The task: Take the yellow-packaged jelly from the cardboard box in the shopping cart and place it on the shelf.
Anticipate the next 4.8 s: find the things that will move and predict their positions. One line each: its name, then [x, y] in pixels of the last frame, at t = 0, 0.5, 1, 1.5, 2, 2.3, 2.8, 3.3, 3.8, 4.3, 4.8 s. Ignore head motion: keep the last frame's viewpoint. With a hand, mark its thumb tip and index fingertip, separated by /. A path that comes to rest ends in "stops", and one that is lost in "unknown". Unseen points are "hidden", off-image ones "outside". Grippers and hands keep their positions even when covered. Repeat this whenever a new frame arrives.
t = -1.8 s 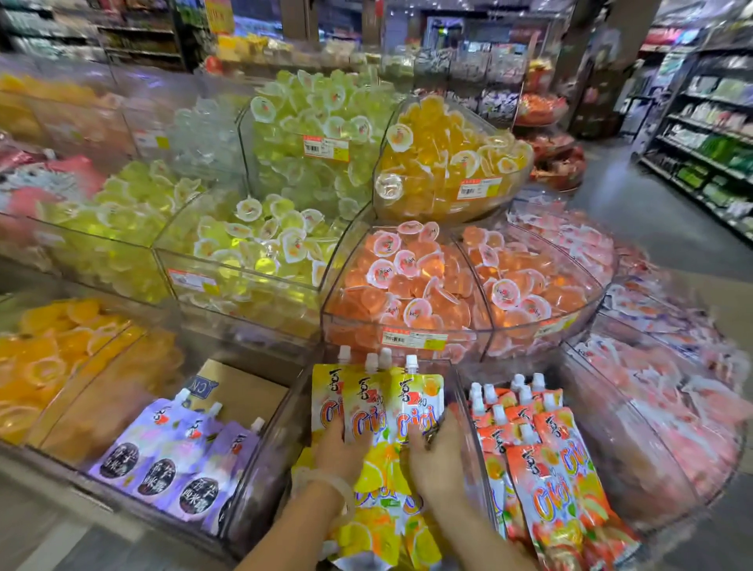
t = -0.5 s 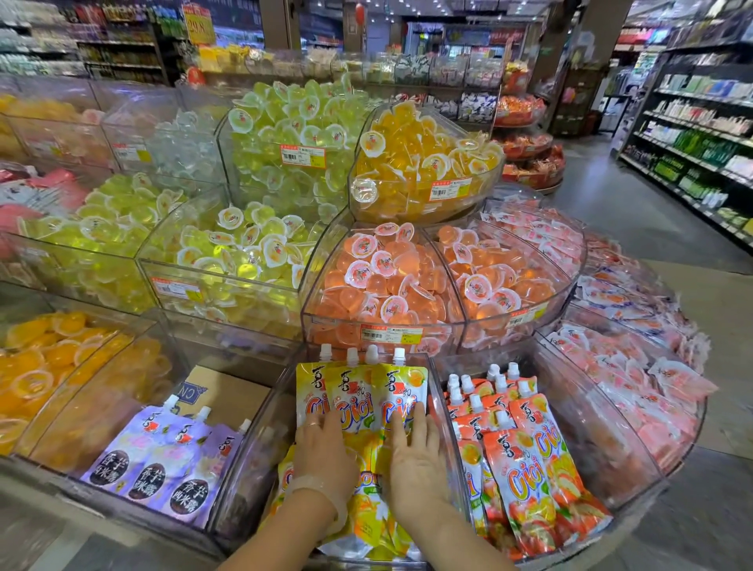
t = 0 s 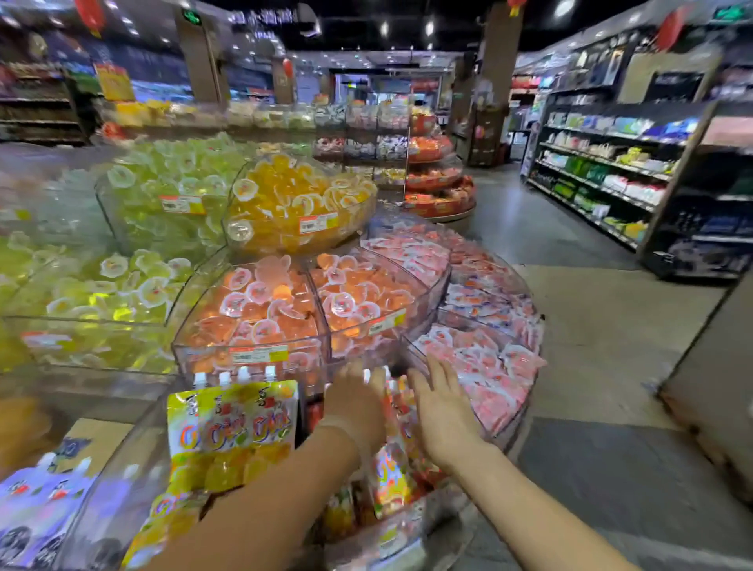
left hand: [380, 415]/[377, 361] outside outside outside outside outside outside outside outside outside outside
right hand: [423, 407]/[412, 355] outside outside outside outside outside outside outside outside outside outside

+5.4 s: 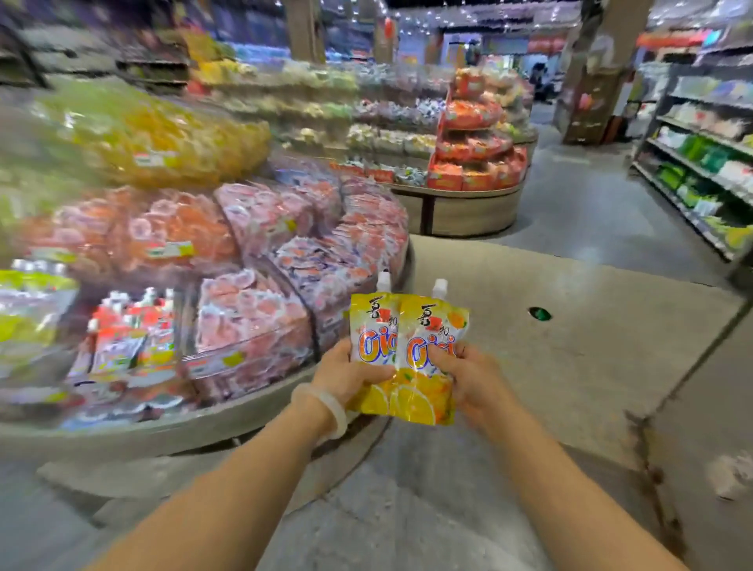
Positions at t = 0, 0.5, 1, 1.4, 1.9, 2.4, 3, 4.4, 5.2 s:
yellow jelly pouch: [373, 352] [87, 346] outside outside outside outside outside hidden hidden
yellow jelly pouch: [428, 358] [154, 331] [34, 269] outside [11, 306] outside outside hidden hidden
left hand: [396, 378]/[388, 350] [114, 363]/[105, 338] outside outside outside outside outside outside/[402, 544] outside
right hand: [423, 354]/[419, 350] [157, 328]/[153, 323] [37, 270]/[42, 268] [2, 258]/[5, 265] [24, 288]/[47, 303] [27, 300]/[9, 307] outside/[18, 298] outside outside

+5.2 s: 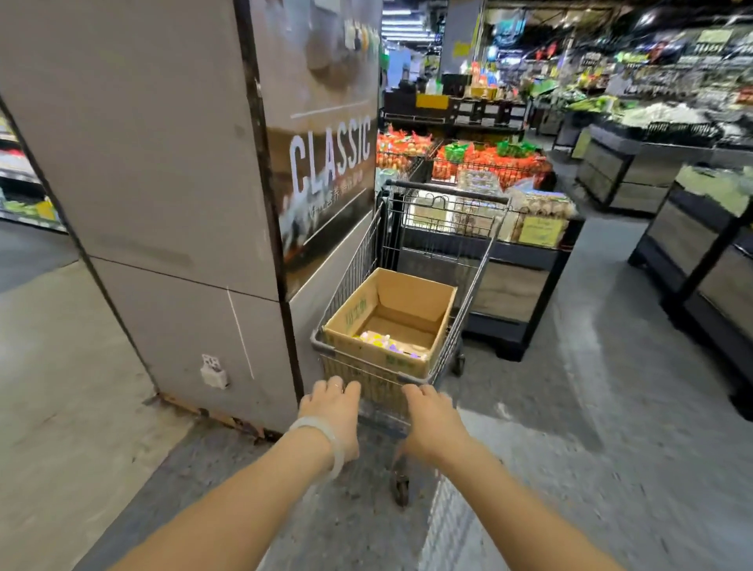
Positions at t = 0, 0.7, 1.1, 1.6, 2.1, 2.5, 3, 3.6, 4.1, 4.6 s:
yellow jelly pouch: hidden [359, 344] [359, 344] [360, 350] [359, 346] [373, 331] [380, 285] [295, 337] outside hidden
yellow jelly pouch: hidden [379, 354] [379, 354] [378, 365] [378, 364] [393, 339] [406, 288] [332, 314] outside hidden
left hand: [355, 438]/[355, 388] [370, 313]/[360, 297] [361, 336]/[359, 329] [357, 350]/[346, 353] [358, 353]/[352, 346] [373, 334]/[365, 334] [384, 295]/[377, 285] [306, 348]/[286, 344] outside unknown
right hand: [401, 440]/[404, 395] [400, 313]/[404, 301] [390, 342]/[394, 341] [371, 355]/[386, 368] [370, 364]/[385, 364] [387, 332]/[390, 338] [400, 285]/[396, 284] [323, 308]/[315, 306] outside unknown

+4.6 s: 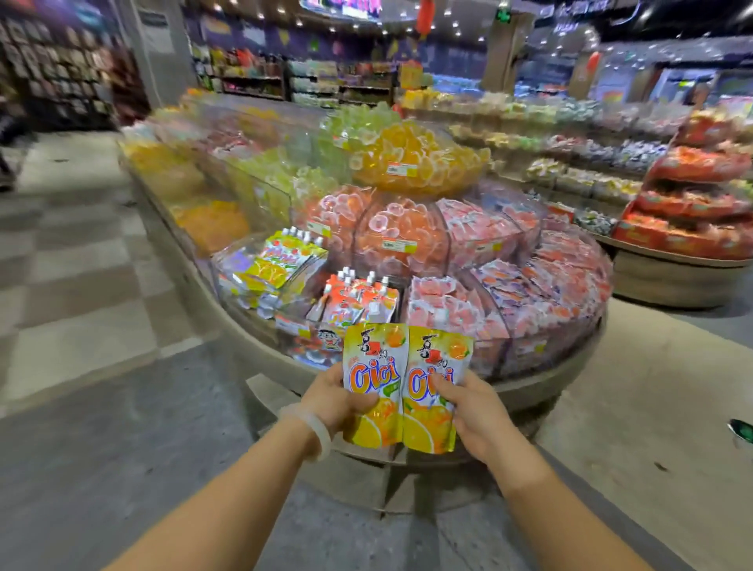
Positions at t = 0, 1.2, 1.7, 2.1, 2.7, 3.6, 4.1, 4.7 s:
yellow jelly pouch: [374, 384] [263, 246] [268, 254] [263, 251] [264, 243] hidden hidden hidden
yellow jelly pouch: [433, 390] [294, 263] [293, 268] [284, 265] [282, 253] hidden hidden hidden
left hand: [379, 400]/[379, 371] [268, 260]/[274, 250] [271, 267]/[277, 251] [270, 266]/[283, 249] [316, 273]/[346, 250] outside outside unknown
right hand: [428, 379]/[422, 368] [293, 252]/[308, 258] [284, 267]/[309, 265] [266, 279]/[292, 253] [323, 269]/[352, 254] outside unknown

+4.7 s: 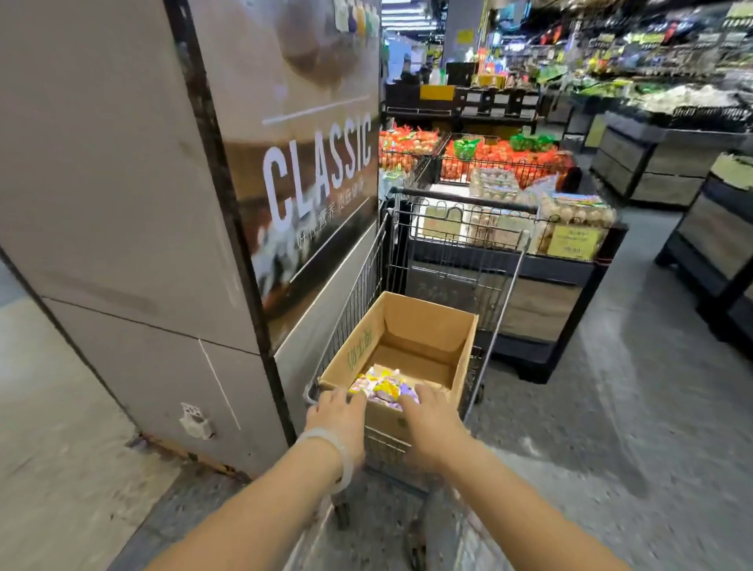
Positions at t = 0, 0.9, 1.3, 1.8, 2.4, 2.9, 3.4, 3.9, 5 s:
yellow jelly pouch: hidden [369, 364] [364, 383] [366, 389] [377, 375] [385, 340] [369, 342] outside hidden
yellow jelly pouch: hidden [390, 365] [390, 378] [386, 390] [395, 378] [416, 342] [404, 331] [170, 482] hidden
left hand: [357, 447]/[360, 393] [370, 385]/[366, 370] [363, 390]/[352, 382] [360, 396]/[360, 394] [380, 381]/[374, 378] [395, 342]/[389, 338] [388, 345]/[373, 341] [124, 568]/[91, 551] unknown
right hand: [410, 442]/[403, 400] [399, 387]/[400, 378] [384, 379]/[402, 388] [380, 401]/[399, 401] [386, 389]/[394, 384] [413, 343]/[417, 341] [404, 334]/[398, 327] [168, 499]/[152, 479] unknown

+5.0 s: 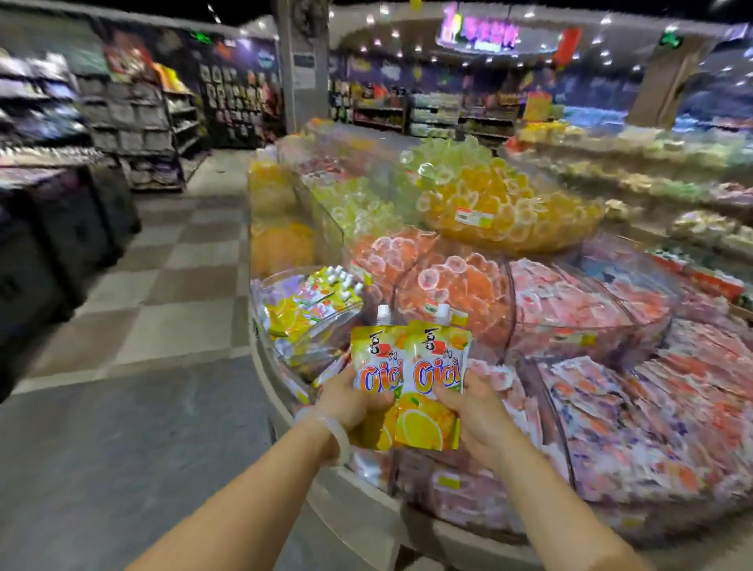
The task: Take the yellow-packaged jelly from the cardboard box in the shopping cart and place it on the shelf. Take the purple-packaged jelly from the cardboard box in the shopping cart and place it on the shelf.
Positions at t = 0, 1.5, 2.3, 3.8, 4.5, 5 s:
yellow jelly pouch: [379, 385] [285, 257] [286, 292] [278, 281] hidden hidden
yellow jelly pouch: [433, 384] [308, 266] [296, 302] [287, 297] hidden hidden
left hand: [393, 402]/[388, 383] [295, 271]/[297, 262] [286, 301]/[298, 305] [273, 309]/[305, 293] [236, 540]/[299, 551] unknown
right hand: [428, 386]/[427, 369] [307, 262]/[316, 262] [298, 303]/[310, 309] [282, 302]/[307, 300] outside unknown

